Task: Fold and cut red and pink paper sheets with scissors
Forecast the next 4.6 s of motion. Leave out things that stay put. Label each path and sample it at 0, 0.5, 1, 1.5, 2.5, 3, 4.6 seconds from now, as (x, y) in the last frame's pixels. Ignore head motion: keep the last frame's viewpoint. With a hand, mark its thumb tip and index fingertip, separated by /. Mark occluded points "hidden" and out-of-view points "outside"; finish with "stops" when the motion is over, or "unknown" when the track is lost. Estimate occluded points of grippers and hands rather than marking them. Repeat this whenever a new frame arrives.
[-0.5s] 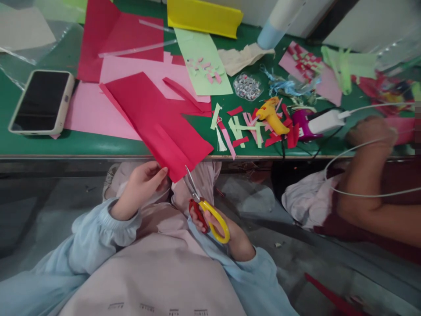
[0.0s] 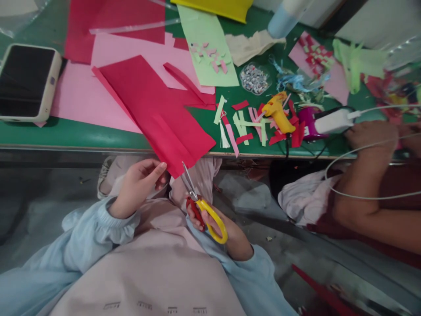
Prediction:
left hand: (166, 164)/(163, 175) (165, 166)/(164, 175) (165, 166)/(164, 175) (165, 166)/(162, 177) (165, 166)/(162, 177) (164, 166)/(162, 177) (164, 172)/(162, 185)
right hand: (200, 210)/(191, 210) (195, 209)/(189, 209) (193, 207)/(188, 205) (193, 209)/(188, 205) (191, 208)/(182, 201) unknown

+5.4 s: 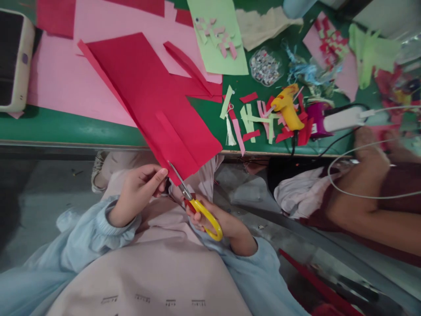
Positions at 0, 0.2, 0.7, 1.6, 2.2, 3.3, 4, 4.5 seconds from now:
red paper sheet with folded edge: (150, 102) (152, 103) (157, 108) (155, 108) (153, 107) (155, 110) (157, 118) (159, 118)
narrow red paper strip: (174, 138) (175, 139) (179, 143) (177, 143) (177, 145) (179, 150) (181, 154) (182, 154)
left hand: (166, 171)/(163, 186) (166, 173)/(163, 188) (167, 175)/(164, 190) (168, 175)/(165, 190) (159, 163)/(155, 175) (164, 167)/(159, 182) (168, 171)/(162, 186) (167, 171)/(162, 186)

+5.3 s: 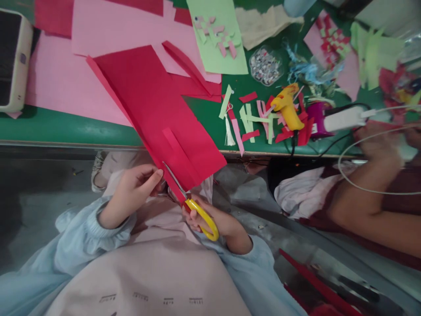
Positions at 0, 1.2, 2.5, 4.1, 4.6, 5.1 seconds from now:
scissors with yellow and red handles: (191, 205) (190, 204) (189, 207) (194, 211) (214, 218) (203, 207)
left hand: (165, 172)/(160, 187) (166, 174)/(160, 192) (160, 169)/(155, 184) (157, 168)/(153, 180) stops
right hand: (187, 213)/(185, 211) (190, 200)/(187, 213) (187, 200)/(183, 215) (194, 217)/(185, 222) (211, 235)/(200, 215) (199, 213)/(201, 220)

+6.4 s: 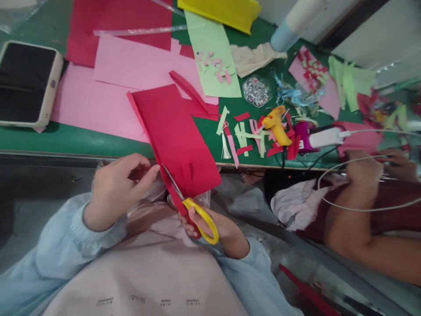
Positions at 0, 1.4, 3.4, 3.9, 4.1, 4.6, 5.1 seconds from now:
scissors with yellow and red handles: (189, 205) (192, 194) (187, 206) stops
red paper sheet with folded edge: (173, 141) (186, 139) (172, 137) stops
narrow red paper strip: (187, 175) (183, 82) stops
left hand: (156, 167)/(149, 175) (156, 77)/(148, 68) (165, 173)/(157, 189) stops
right hand: (185, 206)/(184, 216) (190, 195)/(185, 212) (187, 198)/(180, 217) (188, 208)/(182, 222) (187, 208)/(181, 219) (189, 199)/(180, 214) (186, 202)/(179, 214)

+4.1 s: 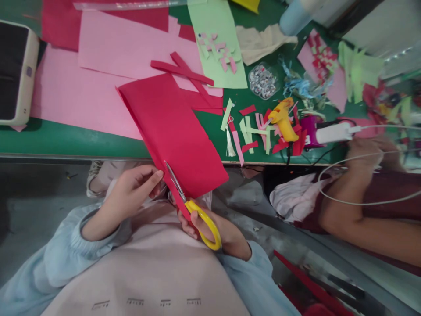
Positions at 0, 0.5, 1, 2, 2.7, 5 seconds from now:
right hand: (190, 211)/(183, 221) (193, 202)/(183, 216) (190, 206)/(181, 216) (187, 194)/(182, 213) (184, 208)/(184, 216) (185, 197)/(179, 210)

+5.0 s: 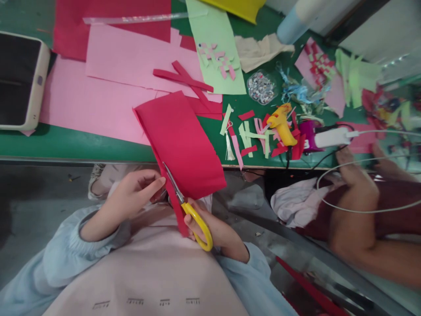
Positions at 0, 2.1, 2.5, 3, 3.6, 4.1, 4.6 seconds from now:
red paper sheet with folded edge: (179, 146) (180, 150) (181, 150) (181, 151) (182, 152) (182, 151) (186, 154)
left hand: (167, 178)/(158, 195) (160, 168)/(156, 185) (161, 168)/(157, 185) (161, 168)/(156, 185) (164, 171)/(158, 189) (164, 172)/(159, 189) (168, 173)/(161, 191)
right hand: (185, 200)/(179, 213) (184, 210)/(179, 217) (185, 212)/(180, 219) (184, 213)/(181, 221) (188, 212)/(180, 222) (188, 211)/(177, 213) (188, 207)/(181, 214)

